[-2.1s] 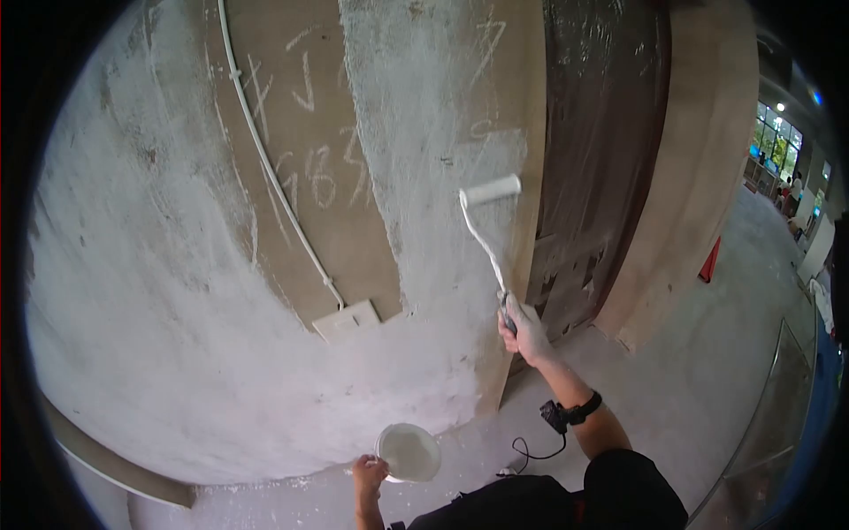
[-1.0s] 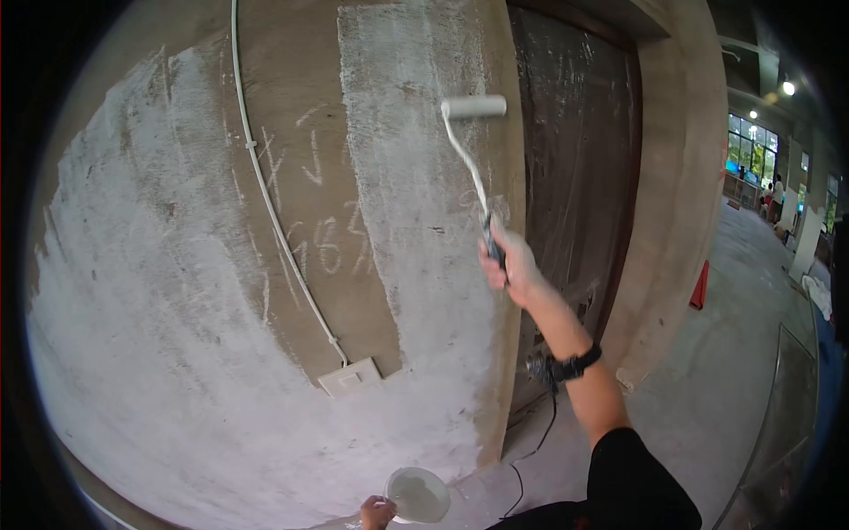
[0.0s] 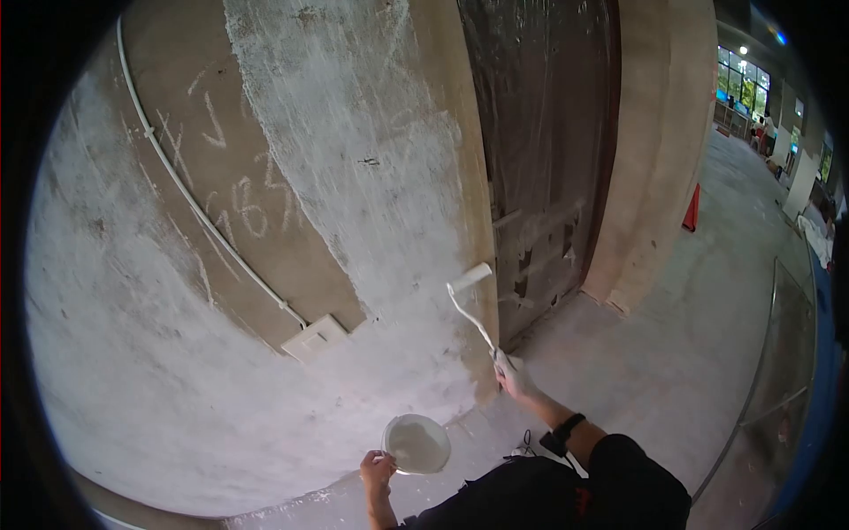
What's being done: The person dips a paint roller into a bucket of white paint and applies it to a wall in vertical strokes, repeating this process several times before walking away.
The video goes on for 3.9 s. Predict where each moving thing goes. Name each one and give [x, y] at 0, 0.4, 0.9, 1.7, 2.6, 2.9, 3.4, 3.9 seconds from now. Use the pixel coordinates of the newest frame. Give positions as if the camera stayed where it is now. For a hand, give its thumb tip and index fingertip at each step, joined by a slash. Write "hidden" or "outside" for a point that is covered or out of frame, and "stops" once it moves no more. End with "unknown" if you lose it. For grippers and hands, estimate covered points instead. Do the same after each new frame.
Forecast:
small paint roller: [474, 319] [458, 195] outside [476, 246] [343, 274] [260, 165] [189, 69] [338, 315]
small white paint bucket: [417, 444] [416, 441] [414, 440] [416, 435] [400, 462] [388, 469] [383, 465] [389, 468]
left hand: [391, 458]/[386, 455] [392, 455]/[388, 452] [388, 453]/[385, 450] [389, 445]/[384, 443] [379, 478]/[376, 475] [369, 486]/[366, 483] [363, 480]/[359, 478] [367, 479]/[364, 477]
right hand: [501, 353]/[498, 374] [484, 244]/[476, 276] [452, 21]/[443, 60] [503, 285]/[500, 316] [376, 331]/[379, 350] [300, 225]/[309, 261] [223, 108]/[221, 151] [379, 362]/[383, 393]

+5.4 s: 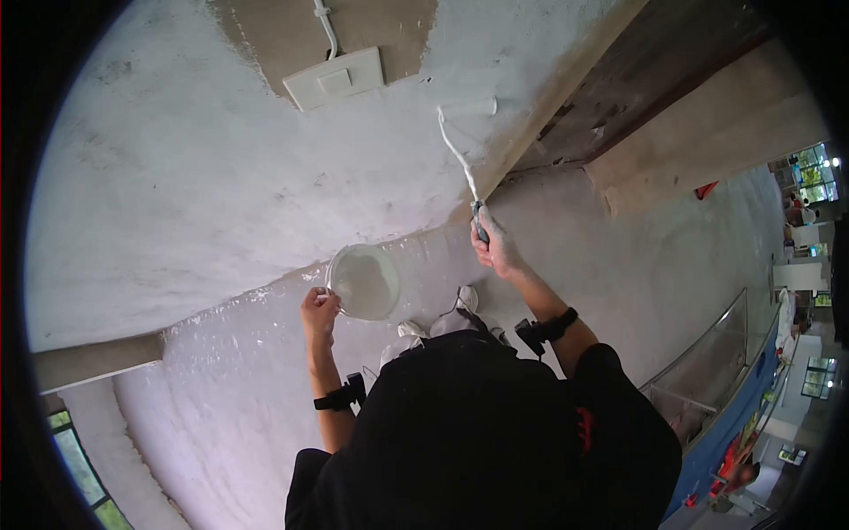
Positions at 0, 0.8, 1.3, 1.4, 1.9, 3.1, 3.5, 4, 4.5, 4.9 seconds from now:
small paint roller: [466, 164] [463, 197] [581, 104] [595, 87] [539, 152] hidden [710, 9] [639, 57] [571, 126] [444, 203]
small white paint bucket: [363, 282] [364, 286] [379, 264] [384, 259] [396, 249] [384, 256] [396, 251] [400, 251] [398, 244] [390, 238]
left hand: [336, 297]/[332, 294] [336, 300]/[334, 297] [349, 276]/[346, 272] [352, 271]/[350, 267] [364, 261]/[361, 257] [353, 270]/[348, 266] [362, 264]/[359, 259] [367, 265]/[362, 261] [364, 261]/[361, 263] [366, 255]/[361, 253]
right hand: [482, 209]/[478, 234] [480, 224]/[478, 246] [589, 159]/[569, 183] [607, 144]/[586, 166] [555, 191]/[544, 216] [708, 33]/[706, 33] [719, 67]/[690, 56] [633, 98]/[621, 112] [575, 168]/[574, 183] [509, 215]/[520, 212]

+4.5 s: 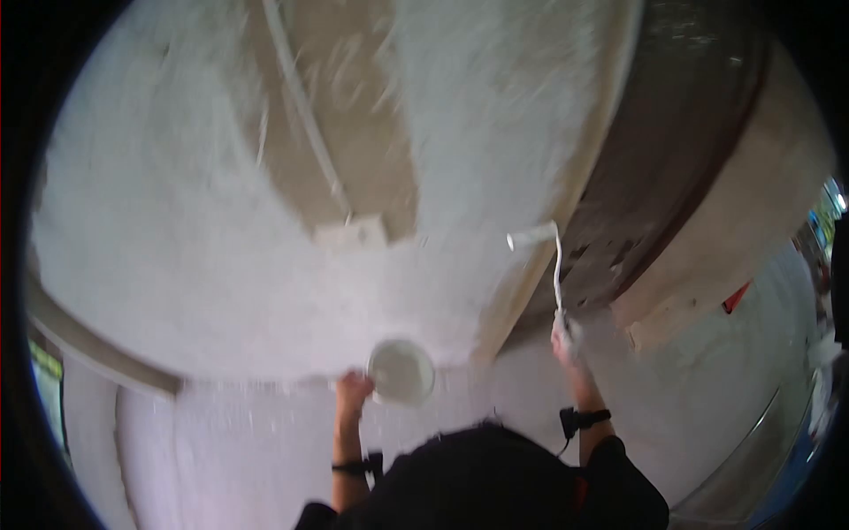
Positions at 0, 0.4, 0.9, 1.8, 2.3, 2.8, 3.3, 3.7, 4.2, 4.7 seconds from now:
small paint roller: [556, 276] [434, 344] [415, 361] [421, 359] [428, 363] [428, 373] [433, 378] [434, 382] [440, 386] [426, 386]
small white paint bucket: [401, 372] [389, 366] [396, 371] [413, 375] [419, 371] [418, 381] [416, 379] [408, 381] [414, 380] [405, 379]
left hand: [370, 381]/[367, 381] [368, 375]/[365, 373] [374, 377]/[373, 371] [395, 382]/[390, 384] [404, 380]/[397, 381] [403, 386]/[399, 386] [403, 392]/[397, 390] [401, 392]/[394, 391] [403, 394]/[396, 393] [395, 387]/[391, 385]
right hand: [558, 315]/[557, 329] [484, 359]/[497, 357] [434, 362]/[452, 355] [440, 366]/[449, 362] [451, 372]/[459, 371] [445, 373]/[462, 370] [454, 385]/[470, 388] [454, 383]/[464, 378] [455, 382]/[468, 392] [443, 384]/[454, 378]

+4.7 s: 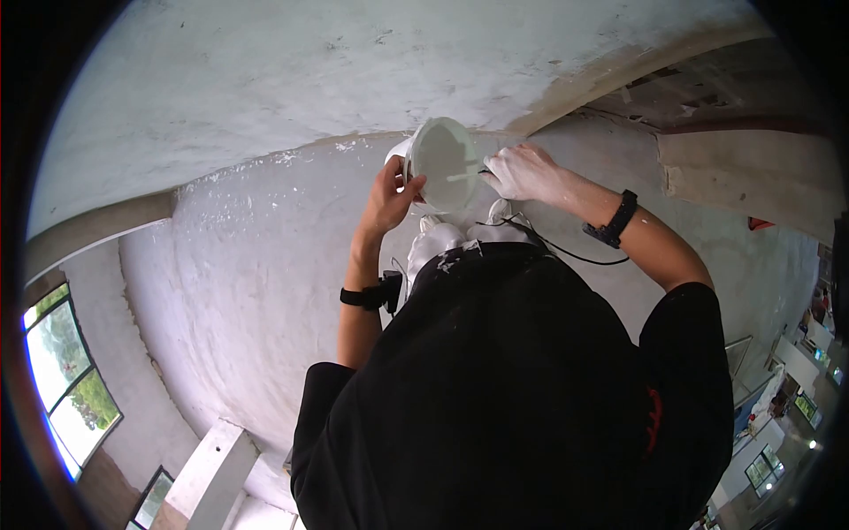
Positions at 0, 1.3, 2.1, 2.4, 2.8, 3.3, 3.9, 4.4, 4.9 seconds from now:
small paint roller: [464, 175] [503, 121] outside outside outside hidden hidden hidden [557, 34]
small white paint bucket: [438, 164] [421, 145] [451, 169] [450, 199] [430, 206] [347, 195] [311, 198] [321, 189] [346, 185]
left hand: [424, 175]/[417, 171] [398, 161]/[392, 164] [428, 181]/[421, 183] [430, 213]/[422, 214] [407, 223]/[399, 223] [328, 210]/[323, 205] [293, 211]/[291, 213] [303, 205]/[297, 206] [323, 199]/[317, 199]
right hand: [489, 177]/[504, 171] [562, 160]/[573, 167] [597, 42]/[581, 50] [586, 54]/[569, 75] [627, 2]/[600, 39] unknown

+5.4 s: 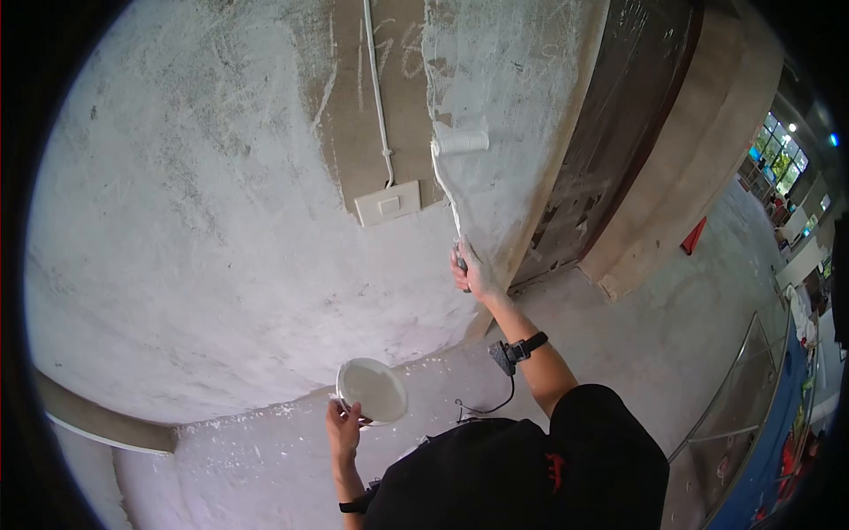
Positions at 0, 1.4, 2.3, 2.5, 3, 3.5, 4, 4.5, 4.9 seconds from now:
small paint roller: [452, 203] [444, 48] [450, 114] [444, 213] [484, 169] outside [528, 78] [538, 196] [582, 96]
small white paint bucket: [371, 391] [361, 397] [345, 402] [349, 400] [355, 396] [361, 394] [361, 393] [379, 386] [393, 375]
left hand: [358, 404]/[352, 407] [346, 408]/[340, 410] [332, 413]/[327, 415] [334, 411]/[328, 411] [341, 405]/[335, 410] [346, 405]/[339, 408] [346, 402]/[341, 407] [362, 397]/[355, 399] [376, 385]/[369, 387]
right hand: [463, 241]/[457, 264] [453, 89]/[439, 120] [462, 155]/[452, 184] [457, 250]/[451, 273] [493, 204]/[482, 226] outside/[521, 1] [538, 116]/[524, 143] [542, 229]/[528, 250] [587, 129]/[571, 151]

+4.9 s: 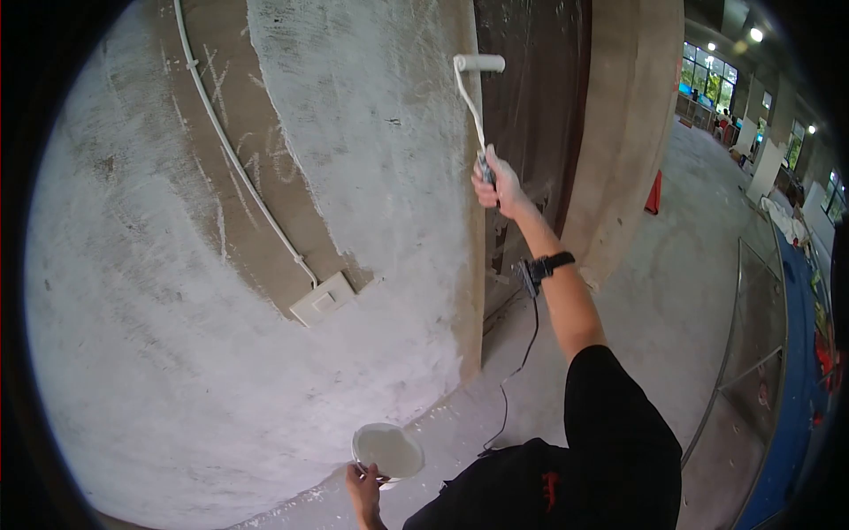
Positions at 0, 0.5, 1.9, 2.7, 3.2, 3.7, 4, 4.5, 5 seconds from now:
small paint roller: [476, 118] [482, 235] [471, 306] [459, 413] [467, 416] [456, 408] [457, 404] [459, 407] [460, 395]
small white paint bucket: [387, 452] [403, 441] [436, 410] [438, 411] [440, 410] [439, 412] [434, 408] [440, 412] [454, 409]
left hand: [373, 466]/[369, 468] [389, 454]/[383, 458] [418, 425]/[414, 427] [424, 426]/[418, 428] [433, 430]/[425, 433] [433, 428]/[425, 432] stops
right hand: [492, 152]/[484, 182] [501, 259]/[498, 284] [506, 319]/[510, 336] [480, 408]/[482, 407] [480, 410]/[494, 416] [479, 402]/[484, 397] [483, 393]/[495, 403] [483, 407]/[484, 401] [493, 383]/[492, 383]

